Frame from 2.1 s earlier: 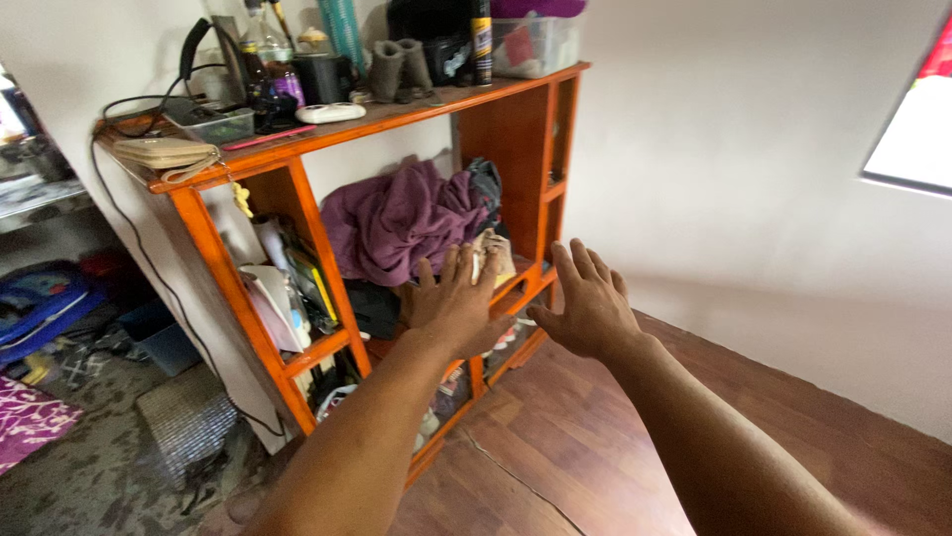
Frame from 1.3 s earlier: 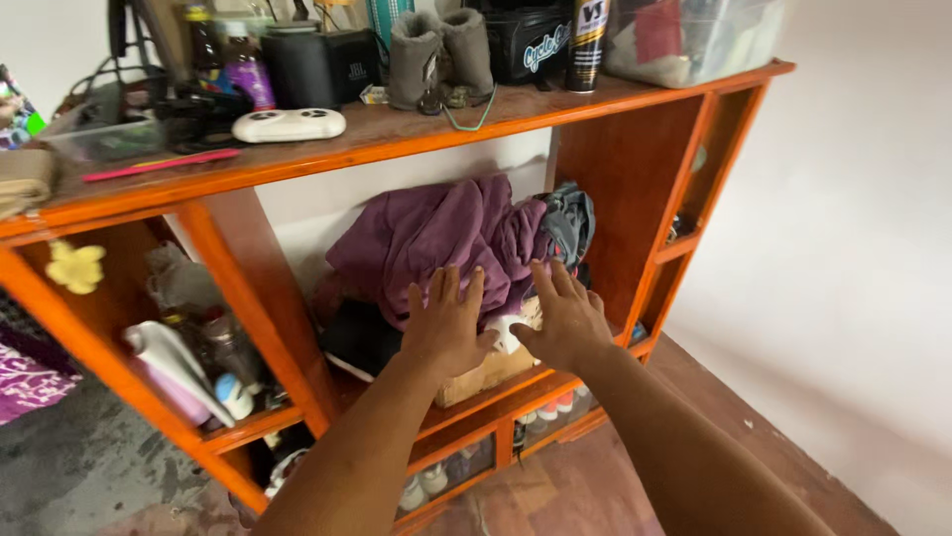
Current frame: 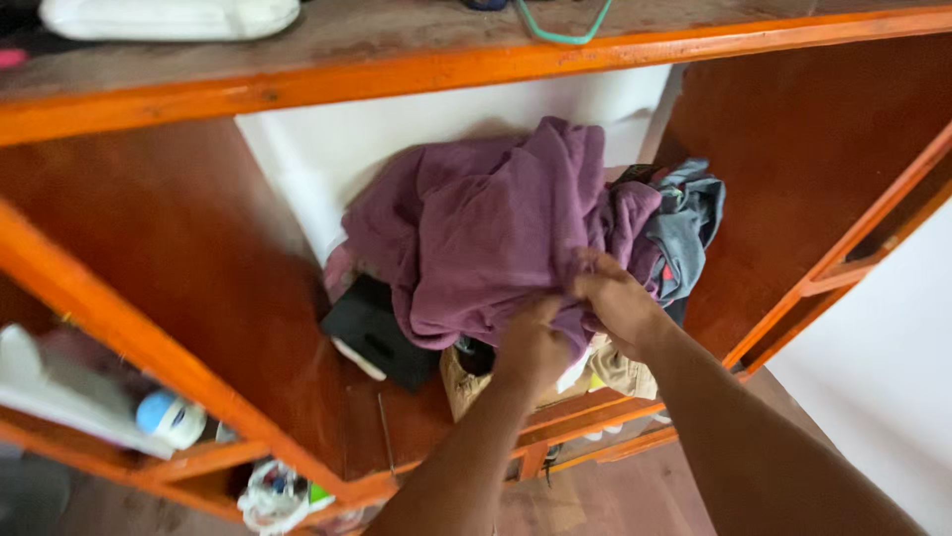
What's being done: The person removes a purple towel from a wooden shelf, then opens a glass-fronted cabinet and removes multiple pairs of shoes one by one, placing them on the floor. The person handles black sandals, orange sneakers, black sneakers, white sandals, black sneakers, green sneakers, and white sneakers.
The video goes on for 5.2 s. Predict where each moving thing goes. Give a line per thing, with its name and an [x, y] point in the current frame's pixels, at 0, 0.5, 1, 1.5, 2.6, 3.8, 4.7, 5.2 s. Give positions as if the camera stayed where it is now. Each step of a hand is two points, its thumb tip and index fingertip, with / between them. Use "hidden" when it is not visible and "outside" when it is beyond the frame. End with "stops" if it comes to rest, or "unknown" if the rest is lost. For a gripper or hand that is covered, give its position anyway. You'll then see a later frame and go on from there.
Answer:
purple towel: [498, 238] [506, 229] [509, 255] [552, 255] [606, 281] [622, 363] [698, 497] [653, 327]
left hand: [561, 341]/[571, 307] [477, 306]/[468, 308] [561, 373]/[553, 322] [506, 325]/[414, 282] [413, 240]/[408, 206] [309, 146]/[343, 132] [521, 196]/[537, 179] [423, 351]/[460, 349]
right hand: [572, 291]/[568, 254] [551, 303]/[554, 274] [532, 281]/[550, 284] [582, 202]/[574, 192] [710, 238]/[714, 204] [867, 343]/[888, 183] [659, 321]/[674, 236] [683, 83]/[709, 54]

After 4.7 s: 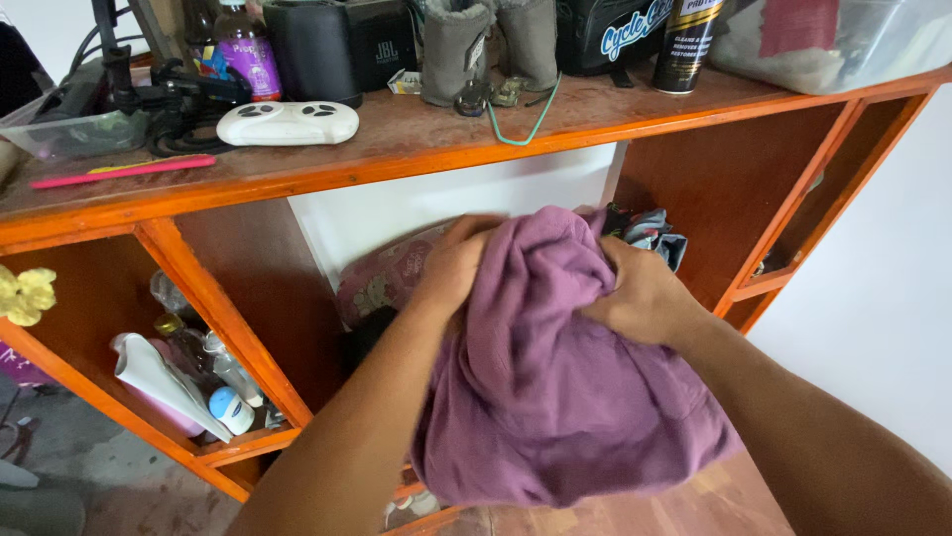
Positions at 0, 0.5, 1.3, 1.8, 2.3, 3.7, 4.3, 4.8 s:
purple towel: [558, 365] [555, 296] [599, 334] [623, 347] [571, 344] [432, 305] [426, 345] [414, 337]
left hand: [493, 234]/[504, 222] [432, 338]/[458, 340] [505, 229]/[517, 223] [548, 221]/[550, 212] [496, 234]/[495, 224] [404, 273]/[432, 232] [439, 407]/[425, 358] [409, 360]/[402, 338]
right hand: [577, 308]/[588, 256] [558, 185]/[576, 167] [649, 244]/[636, 226] [701, 244]/[678, 230] [642, 250]/[624, 236] [463, 278]/[459, 270] [507, 358]/[518, 354] [557, 354]/[574, 339]

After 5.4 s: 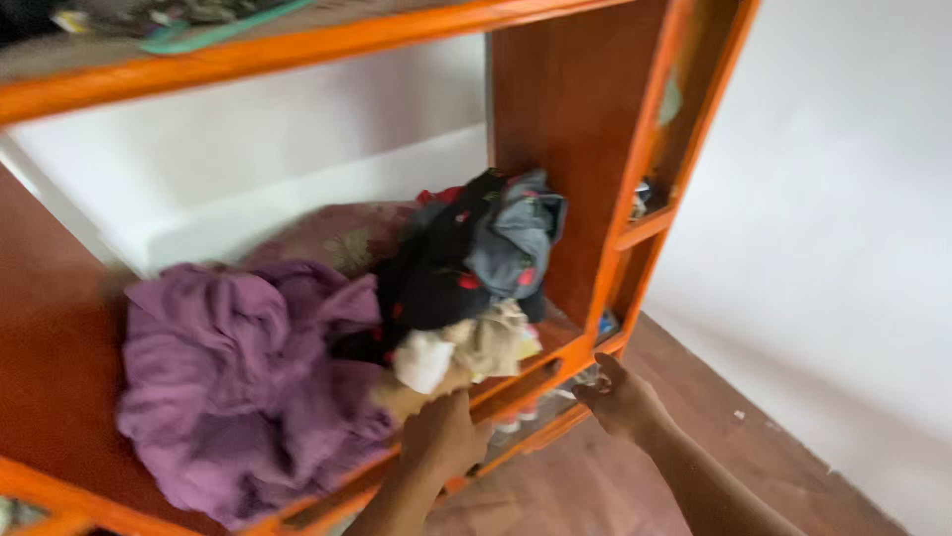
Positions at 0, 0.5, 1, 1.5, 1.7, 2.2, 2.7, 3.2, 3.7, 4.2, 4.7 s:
left hand: [483, 422]/[457, 407] [591, 471]/[538, 442] [568, 409]/[524, 387] [564, 415]/[526, 401] [557, 411]/[523, 396] [559, 411]/[526, 397] [544, 412]/[505, 408] [527, 415]/[484, 417] [516, 422]/[473, 423] [498, 423]/[457, 426] [505, 420]/[468, 414]
right hand: [573, 387]/[597, 358] [647, 420]/[647, 381] [615, 391]/[620, 359] [584, 391]/[589, 370] [584, 383]/[589, 360] [574, 391]/[591, 360] [567, 393]/[579, 355] stops

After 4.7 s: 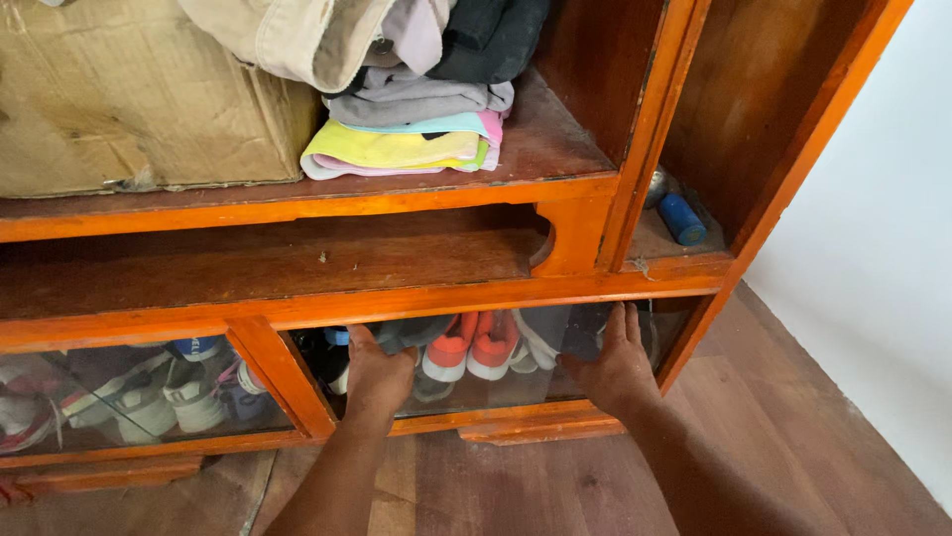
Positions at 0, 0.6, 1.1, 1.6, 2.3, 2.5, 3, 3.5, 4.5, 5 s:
sliding glass cabinet door: [454, 362] [465, 366] [555, 361] [554, 357] [602, 354] stops
pair of black sandals: [405, 331] [405, 331] [405, 331] [405, 331] [433, 331] [442, 353] [444, 462] [511, 506] outside outside
left hand: [413, 350]/[348, 309] [426, 371]/[357, 344] [514, 381]/[474, 332] [492, 374]/[468, 340] [453, 365]/[438, 348] [496, 410]/[478, 400] outside/[495, 534] outside outside outside/[626, 504]
right hand: [562, 361]/[626, 300] [509, 361]/[566, 304] [530, 364]/[593, 312] [561, 377]/[609, 327] [540, 373]/[574, 327] [506, 375]/[538, 350] [481, 458]/[494, 421] [548, 503]/[541, 446] outside outside/[822, 532]

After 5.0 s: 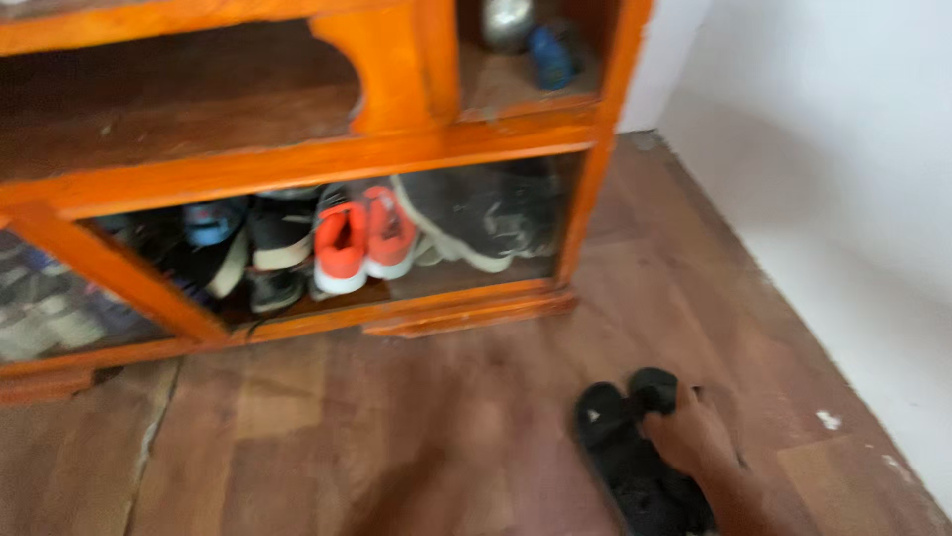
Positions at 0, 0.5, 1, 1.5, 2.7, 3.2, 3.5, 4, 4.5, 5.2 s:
pair of black sandals: [643, 450] [689, 417] stops
pair of orange and gray sneakers: [364, 235] [364, 235] [364, 235] [359, 242] [366, 244] [336, 238] [301, 231] [284, 254] [264, 277] [250, 332]
left hand: [497, 401]/[498, 371] [300, 253]/[278, 196] [307, 296]/[308, 237] [216, 301]/[203, 245] [204, 314]/[188, 265] [232, 304]/[209, 255] [270, 265]/[245, 257] [287, 279]/[302, 278] [265, 303]/[294, 299] [265, 349]/[290, 322]
right hand: [651, 413]/[684, 387] [476, 328]/[509, 285] [321, 286]/[346, 233] [340, 287]/[351, 238] [359, 285]/[364, 266] [320, 274]/[335, 247] [289, 284]/[293, 255] [341, 310]/[304, 270] [327, 341]/[284, 305] [308, 386]/[292, 364]

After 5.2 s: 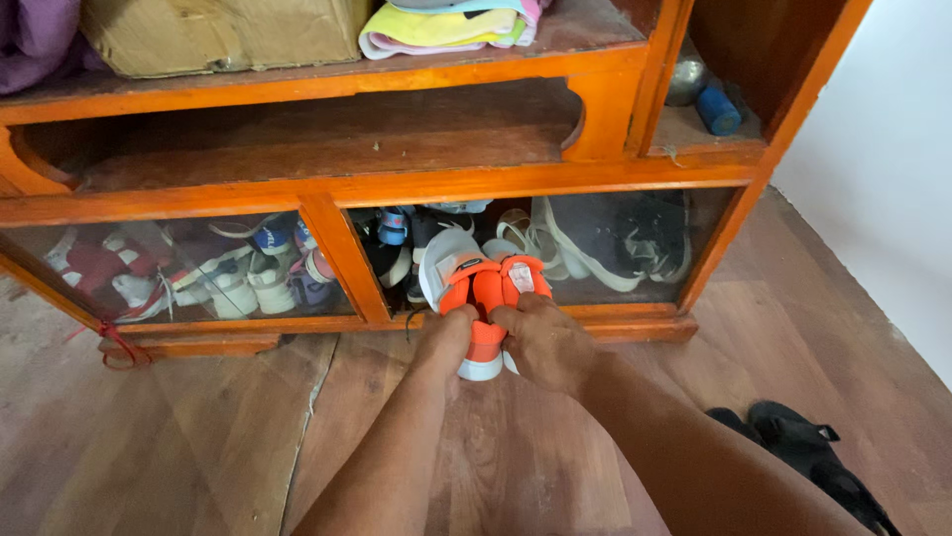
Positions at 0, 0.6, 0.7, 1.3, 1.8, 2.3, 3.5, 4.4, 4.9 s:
pair of orange and gray sneakers: [482, 295] [646, 362] [700, 389] [757, 423] stops
pair of worn dark gray sneakers: [417, 250] [417, 250] [417, 250] [417, 250] [417, 250] [442, 241] [440, 254] [431, 286] [453, 290]
black sneaker with white sole: [431, 226] [431, 226] [431, 226] [431, 226] [431, 226] [431, 226] [431, 226] [455, 250] [483, 236]
small blue child's sandal: [393, 226] [393, 226] [393, 226] [393, 226] [393, 226] [393, 226] [393, 226] [406, 234] [411, 245]
left hand: [473, 314]/[480, 298] [509, 283]/[454, 240] [506, 282]/[461, 237] [462, 277]/[450, 241] [444, 280]/[439, 238] [423, 277]/[419, 236] [403, 295]/[408, 249] [453, 285]/[437, 298] [460, 286]/[472, 295]
right hand: [505, 345]/[493, 327] [682, 423]/[668, 403] [726, 449]/[708, 419] [664, 428]/[656, 419] [498, 311]/[506, 266] [439, 284]/[443, 256] [452, 295]/[452, 272] [472, 304]/[475, 294] [492, 319]/[479, 279]

